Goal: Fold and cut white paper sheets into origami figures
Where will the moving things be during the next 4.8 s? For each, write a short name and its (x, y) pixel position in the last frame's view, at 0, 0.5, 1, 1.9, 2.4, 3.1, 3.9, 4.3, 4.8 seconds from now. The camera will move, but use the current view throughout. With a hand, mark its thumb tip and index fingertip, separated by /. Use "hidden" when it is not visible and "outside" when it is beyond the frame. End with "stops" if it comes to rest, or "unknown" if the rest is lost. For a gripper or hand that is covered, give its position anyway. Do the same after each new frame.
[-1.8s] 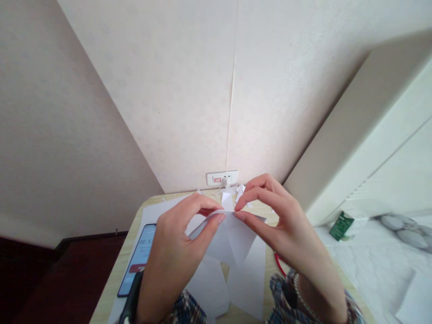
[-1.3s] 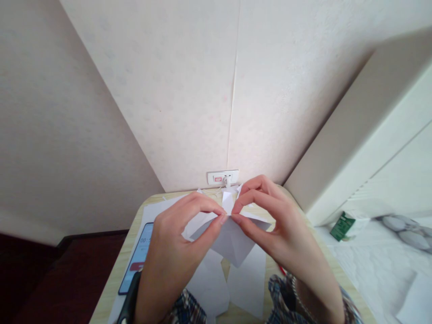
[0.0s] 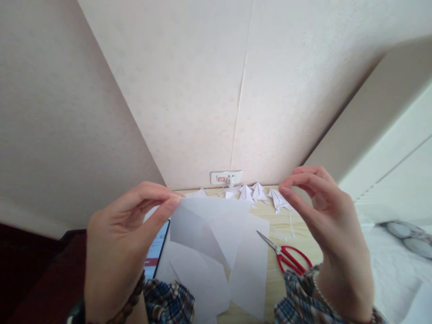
creased white paper square: (213, 227) (221, 221) (241, 197) (233, 222) (241, 215) (237, 216) (229, 221) (232, 215) (232, 218)
left hand: (179, 198)/(179, 204) (201, 201)/(195, 180) (215, 201)/(207, 181) (221, 207)/(226, 206) (215, 201)/(214, 195) (209, 199)/(206, 185) (193, 191)/(181, 178) (198, 189)/(183, 179) (197, 190)/(182, 176)
right hand: (278, 186)/(278, 192) (242, 201)/(248, 217) (271, 191)/(269, 201) (244, 206)/(247, 220) (262, 195)/(264, 211) (251, 200)/(253, 209) stops

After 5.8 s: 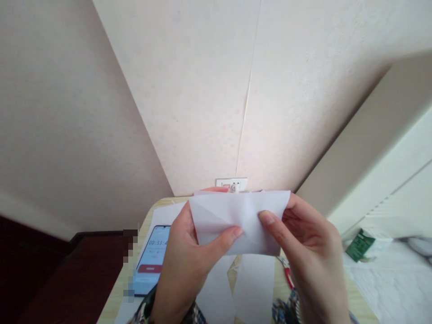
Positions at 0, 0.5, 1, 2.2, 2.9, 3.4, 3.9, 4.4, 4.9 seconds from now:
creased white paper square: (240, 221) (225, 208) (243, 202) (244, 184) (229, 213) (235, 224) (236, 225) (236, 225) (226, 232)
left hand: (244, 222)/(222, 194) (228, 211)/(200, 186) (246, 228)/(226, 203) (218, 213)/(196, 179) (204, 196)/(208, 194) (206, 200)/(221, 210) (210, 200)/(217, 222) (205, 201)/(206, 232) (191, 203)/(206, 216)
right hand: (258, 211)/(259, 219) (243, 216)/(247, 229) (260, 205)/(257, 214) (260, 211)/(271, 238) (242, 234)/(251, 253) (246, 219)/(248, 238) (245, 223)/(242, 233) (245, 227)/(246, 239) (242, 223)/(247, 246)

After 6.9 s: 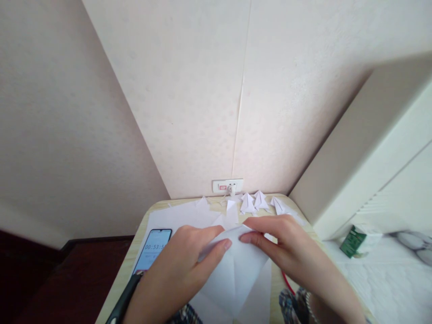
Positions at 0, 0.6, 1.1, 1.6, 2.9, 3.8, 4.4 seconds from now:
creased white paper square: (233, 270) (232, 232) (230, 236) (231, 236) (228, 235) (214, 225) (207, 224)
left hand: (227, 238)/(222, 260) (209, 220)/(214, 230) (201, 219)/(208, 230) (206, 217)/(201, 244) (199, 218)/(206, 232) (183, 213)/(184, 241) (177, 211)/(182, 232)
right hand: (239, 230)/(249, 254) (241, 216)/(247, 196) (253, 206)/(252, 213) (260, 204)/(266, 218) (259, 206)/(267, 240) (244, 218)/(254, 243) (234, 227)/(248, 247)

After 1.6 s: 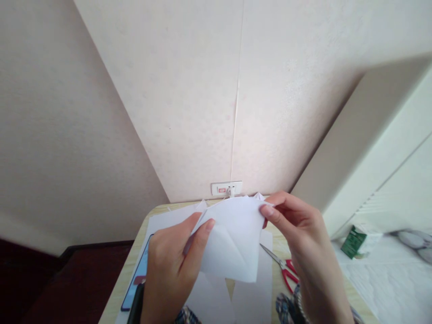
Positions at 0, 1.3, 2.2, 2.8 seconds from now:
creased white paper square: (229, 238) (227, 237) (213, 228) (206, 227)
left hand: (205, 220)/(200, 248) (198, 221)/(205, 235) (181, 217)/(183, 244) (176, 215)/(181, 236)
right hand: (258, 205)/(264, 220) (256, 208)/(266, 242) (242, 220)/(252, 245) (233, 229)/(247, 249)

